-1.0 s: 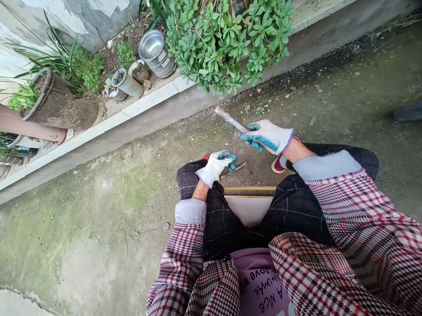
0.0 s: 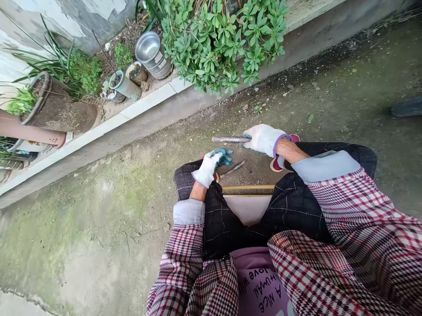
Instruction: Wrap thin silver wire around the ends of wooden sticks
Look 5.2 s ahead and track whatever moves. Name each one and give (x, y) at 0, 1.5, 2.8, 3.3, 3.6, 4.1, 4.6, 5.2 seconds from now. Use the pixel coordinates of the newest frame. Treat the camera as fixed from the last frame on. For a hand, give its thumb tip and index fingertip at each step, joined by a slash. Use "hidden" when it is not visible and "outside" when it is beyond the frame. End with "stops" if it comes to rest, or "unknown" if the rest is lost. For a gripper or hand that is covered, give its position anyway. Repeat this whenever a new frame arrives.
thick wooden stick wrapped with wire: (240, 140) (234, 136) (238, 160) (243, 154) (246, 152) (236, 136) (248, 151) (238, 128)
left hand: (228, 151)/(228, 154) (229, 150)/(230, 155) (230, 156)/(229, 158) (229, 163)/(231, 164) unknown
right hand: (245, 146)/(247, 143) (238, 142)/(241, 141) (238, 164)/(244, 159) unknown

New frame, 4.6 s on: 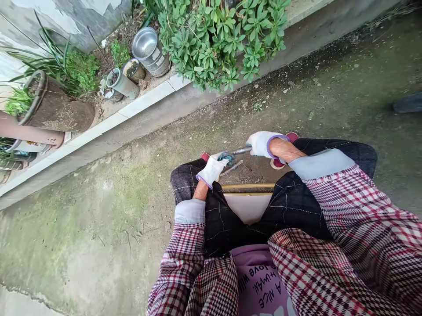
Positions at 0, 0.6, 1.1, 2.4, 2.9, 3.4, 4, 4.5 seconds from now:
thick wooden stick wrapped with wire: (248, 149) (238, 126) hidden (244, 143) (236, 141) (249, 156) (237, 140) (249, 155)
left hand: (230, 159)/(233, 159) (227, 156)/(231, 155) (224, 155)/(226, 154) (230, 158)/(233, 157) stops
right hand: (248, 154)/(250, 152) (237, 138)/(241, 138) unknown

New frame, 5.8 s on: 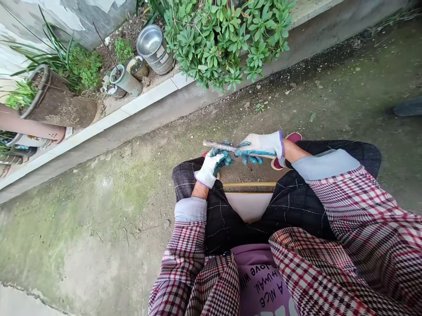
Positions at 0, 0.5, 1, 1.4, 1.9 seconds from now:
thick wooden stick wrapped with wire: hidden (235, 143) (245, 145) (238, 144) (246, 149)
left hand: (229, 153)/(228, 146) (229, 151)/(227, 151) (233, 158)/(232, 158) stops

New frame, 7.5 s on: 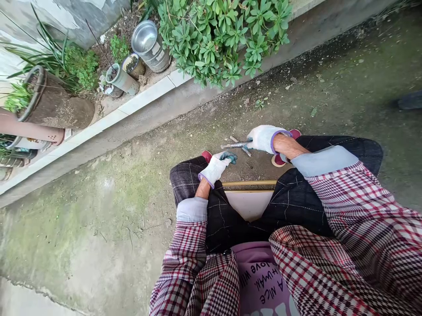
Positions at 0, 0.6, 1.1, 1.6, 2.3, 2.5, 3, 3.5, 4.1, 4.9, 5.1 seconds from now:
thick wooden stick wrapped with wire: (245, 144) (236, 151) (241, 124) (272, 141) (270, 140) (274, 139) (284, 162) (281, 155) (278, 152) (279, 149) (281, 114)
thin silver wire: hidden hidden hidden (249, 151) (246, 164) (246, 164) (240, 165) (249, 159) (252, 161) (244, 158) (233, 136)
left hand: (233, 159)/(235, 158) (232, 154)/(229, 156) (233, 158)/(236, 158) (240, 169)/(240, 170) (243, 192)/(243, 189) (240, 194)/(241, 191) (227, 180)/(225, 182) (236, 175)/(230, 177) (237, 182)/(240, 180) (233, 171)/(228, 177) (210, 166)/(213, 163)
right hand: (244, 151)/(252, 146) (236, 155)/(239, 157) (243, 129)/(243, 136) (270, 139)/(265, 143) (265, 137)/(262, 137) (268, 134)/(265, 138) (279, 158)/(274, 157) (278, 154)/(275, 155) (276, 152)/(274, 154) (274, 142)/(270, 145) (280, 116)/(272, 125)

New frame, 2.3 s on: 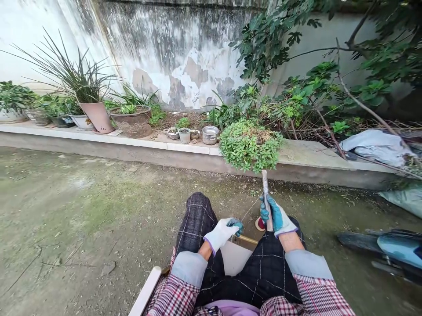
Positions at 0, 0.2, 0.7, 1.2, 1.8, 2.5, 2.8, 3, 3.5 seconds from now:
thick wooden stick wrapped with wire: (267, 200) (269, 201) (272, 222) (270, 215) (268, 214) (270, 212) (274, 190) (276, 188) (272, 196)
thin silver wire: (250, 209) (250, 209) (244, 211) (249, 212) (249, 217) (247, 209) (249, 188) (250, 187) (246, 199)
left hand: (243, 228)/(241, 229) (241, 228)/(240, 229) (235, 214)/(229, 219) (235, 222)/(229, 222) (230, 232)/(232, 232) (236, 215)/(230, 218) (235, 195)/(233, 196) (236, 193)/(236, 192) (232, 203)/(231, 207)
right hand: (265, 196)/(262, 198) (267, 196)/(264, 200) (269, 216)/(265, 219) (269, 212)/(266, 216) (268, 211)/(265, 216) (268, 204)/(264, 209) (274, 189)/(268, 194) (277, 188)/(270, 193) (271, 195)/(266, 200)

